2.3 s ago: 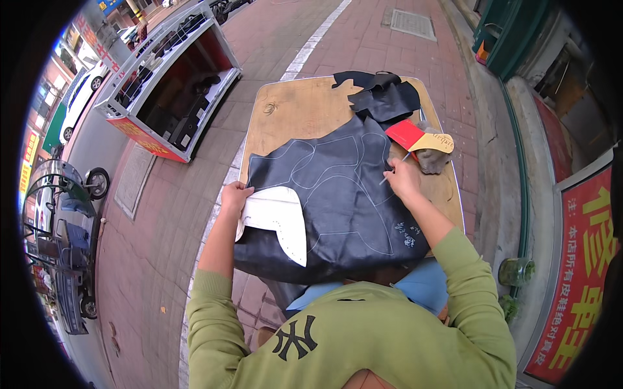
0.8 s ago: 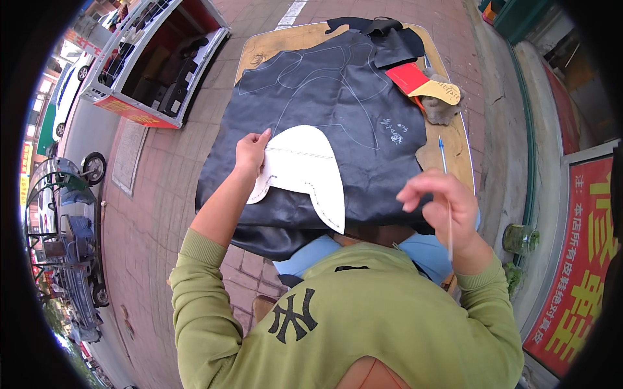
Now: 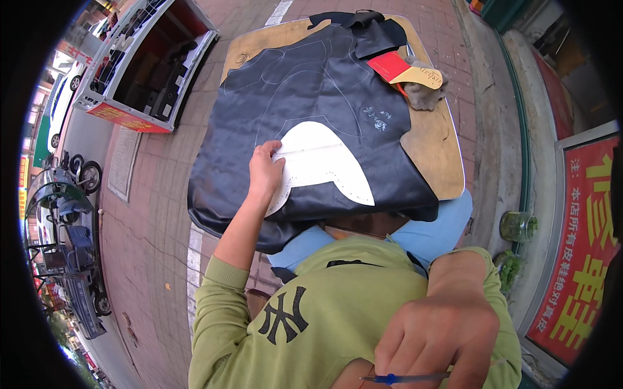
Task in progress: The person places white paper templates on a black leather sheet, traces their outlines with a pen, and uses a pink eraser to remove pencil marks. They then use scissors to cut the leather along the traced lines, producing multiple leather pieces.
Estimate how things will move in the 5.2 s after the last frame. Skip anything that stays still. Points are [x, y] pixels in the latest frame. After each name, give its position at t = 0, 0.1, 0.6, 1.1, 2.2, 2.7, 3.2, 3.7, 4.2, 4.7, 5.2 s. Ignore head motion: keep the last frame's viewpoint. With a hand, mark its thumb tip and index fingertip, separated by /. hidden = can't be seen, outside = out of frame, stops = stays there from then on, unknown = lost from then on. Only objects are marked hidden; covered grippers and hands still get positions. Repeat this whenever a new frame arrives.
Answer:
large white paper template: [316, 159] [316, 159] [316, 158] [314, 159] [317, 158] [314, 152] [301, 160] [234, 146] [233, 115] [250, 160] [269, 159]
thin pen with blue tip: [409, 378] [405, 379] [403, 373] [398, 362] [365, 194] [359, 196] [363, 193] [363, 194] [364, 194] [364, 197] [331, 169]
left hand: [281, 161]/[277, 146] [281, 161]/[278, 145] [321, 170]/[314, 142] [343, 168]/[328, 137] [303, 193]/[295, 159] [296, 183]/[287, 157] [269, 167]/[264, 150] [204, 156]/[204, 144] [207, 129]/[207, 122] [265, 177]/[274, 175] [234, 153]/[221, 146]
right hand: outside outside outside outside [352, 206]/[348, 184] [349, 205]/[344, 186] [348, 202]/[347, 183] [349, 201]/[347, 186] [351, 200]/[349, 187] [350, 200]/[348, 188] [319, 180]/[317, 159]

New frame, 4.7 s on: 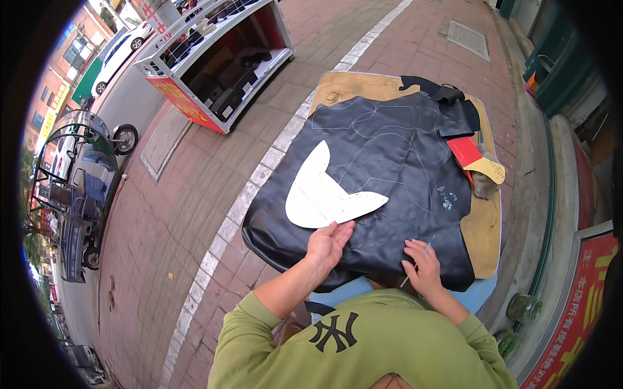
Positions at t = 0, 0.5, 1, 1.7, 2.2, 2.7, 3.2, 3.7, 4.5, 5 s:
large white paper template: [321, 199] [336, 203] [341, 216] [349, 223] [367, 237] [410, 233] [411, 229] [406, 230] stops
thin pen with blue tip: [419, 263] [399, 232] [392, 215] [397, 218] [413, 224] [450, 225] [448, 218] [474, 261] hidden hidden
left hand: [333, 221]/[340, 221] [307, 188]/[294, 176] [310, 209]/[300, 190] [317, 216]/[312, 196] [335, 233]/[331, 212] [386, 233]/[381, 209] [387, 228]/[381, 205] [271, 194]/[250, 188] [251, 196]/[248, 201] [252, 196]/[250, 200]
right hand: [405, 263]/[408, 252] [385, 239]/[390, 221] [379, 222]/[384, 204] [384, 222]/[390, 207] [393, 238]/[399, 221] [433, 230]/[441, 216] [433, 225]/[440, 210] [469, 254]/[470, 250] [471, 227]/[469, 231] [447, 227]/[445, 226]

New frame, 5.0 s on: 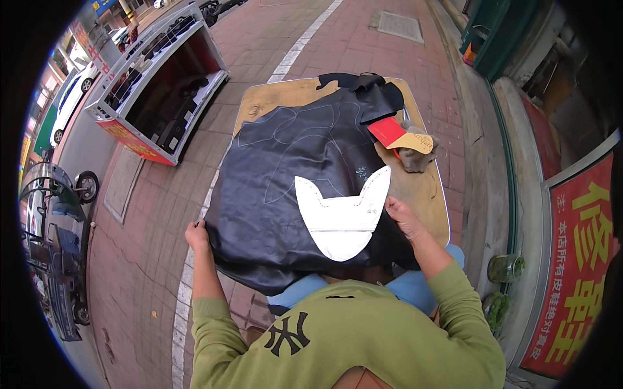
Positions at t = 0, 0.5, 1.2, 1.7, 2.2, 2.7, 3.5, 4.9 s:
large white paper template: [341, 223] [341, 223] [341, 223] [341, 223] [324, 222] [335, 229] [324, 233] [324, 230]
thin pen with blue tip: hidden hidden [403, 217] [408, 230] [367, 234] [377, 244] [368, 241] [373, 232]
left hand: [202, 219]/[201, 223] [202, 219]/[201, 224] [182, 209]/[181, 214] [280, 233]/[265, 211] [296, 217]/[281, 197] [301, 219]/[296, 198] [291, 223]/[285, 201] [322, 275]/[338, 233]
right hand: [382, 208]/[382, 209] [378, 206]/[369, 213] [395, 213]/[398, 205] [398, 222]/[403, 209] [354, 236]/[357, 220] [367, 243]/[370, 230] [359, 240]/[360, 227] [368, 227]/[365, 216]

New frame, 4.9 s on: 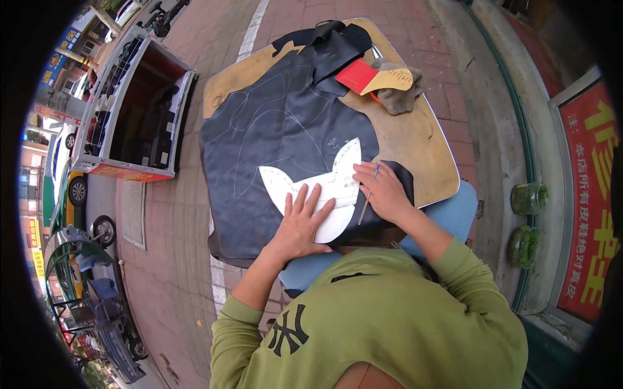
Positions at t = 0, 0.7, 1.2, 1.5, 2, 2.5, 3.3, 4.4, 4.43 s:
thin pen with blue tip: [370, 193] [379, 174] [382, 170] [381, 171] [380, 172] stops
left hand: [328, 250]/[333, 202] [310, 225]/[335, 210] [313, 226]/[340, 212] [313, 226]/[339, 212] [312, 225]/[338, 212] [310, 226]/[337, 212] [303, 218]/[323, 200] [316, 230]/[318, 199] [316, 225]/[315, 195]
right hand: [363, 187]/[357, 177] [371, 164]/[367, 158] [373, 162]/[369, 156] [374, 162]/[369, 157] [371, 162]/[365, 155] [370, 162]/[365, 156] [369, 164]/[365, 156] [368, 165]/[365, 158] [367, 168]/[364, 160]

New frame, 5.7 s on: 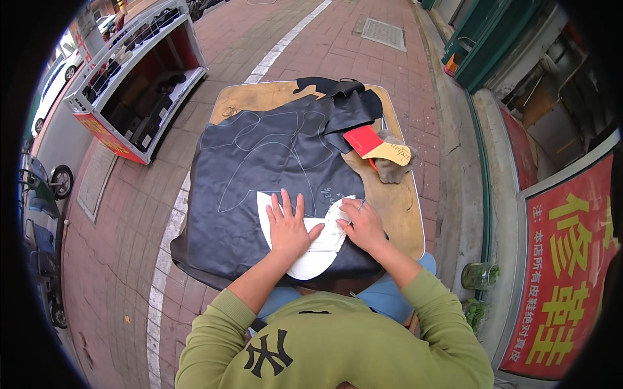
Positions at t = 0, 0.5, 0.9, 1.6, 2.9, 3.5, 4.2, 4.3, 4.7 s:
thin pen with blue tip: [359, 209] [353, 209] [356, 208] [430, 169] [349, 187] hidden hidden hidden hidden
small red-yellow template with pink-white back: [375, 147] [375, 147] [375, 147] [382, 147] [324, 171] stops
right hand: [339, 224]/[342, 210] [334, 222]/[335, 209] [337, 218]/[339, 204] [412, 153]/[413, 153] [336, 191]/[341, 172] [343, 184]/[344, 173] [347, 179]/[346, 169] stops

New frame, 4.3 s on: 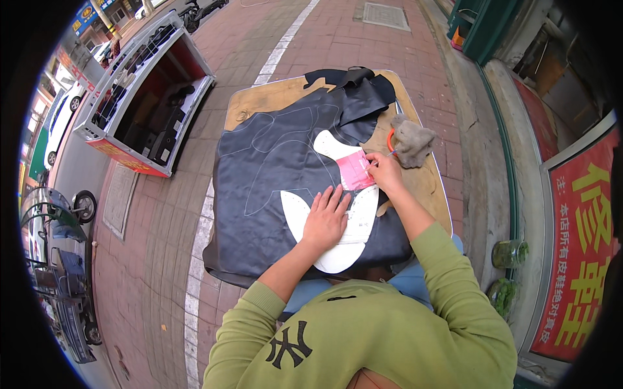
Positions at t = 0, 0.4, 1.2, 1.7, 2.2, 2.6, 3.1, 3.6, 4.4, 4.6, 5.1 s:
left hand: [346, 216]/[348, 195] [345, 215]/[348, 195] [343, 217]/[348, 196] [342, 214]/[346, 194] [401, 231]/[401, 187] [344, 213]/[345, 192] [342, 173]/[332, 153] [344, 173]/[342, 154] stops

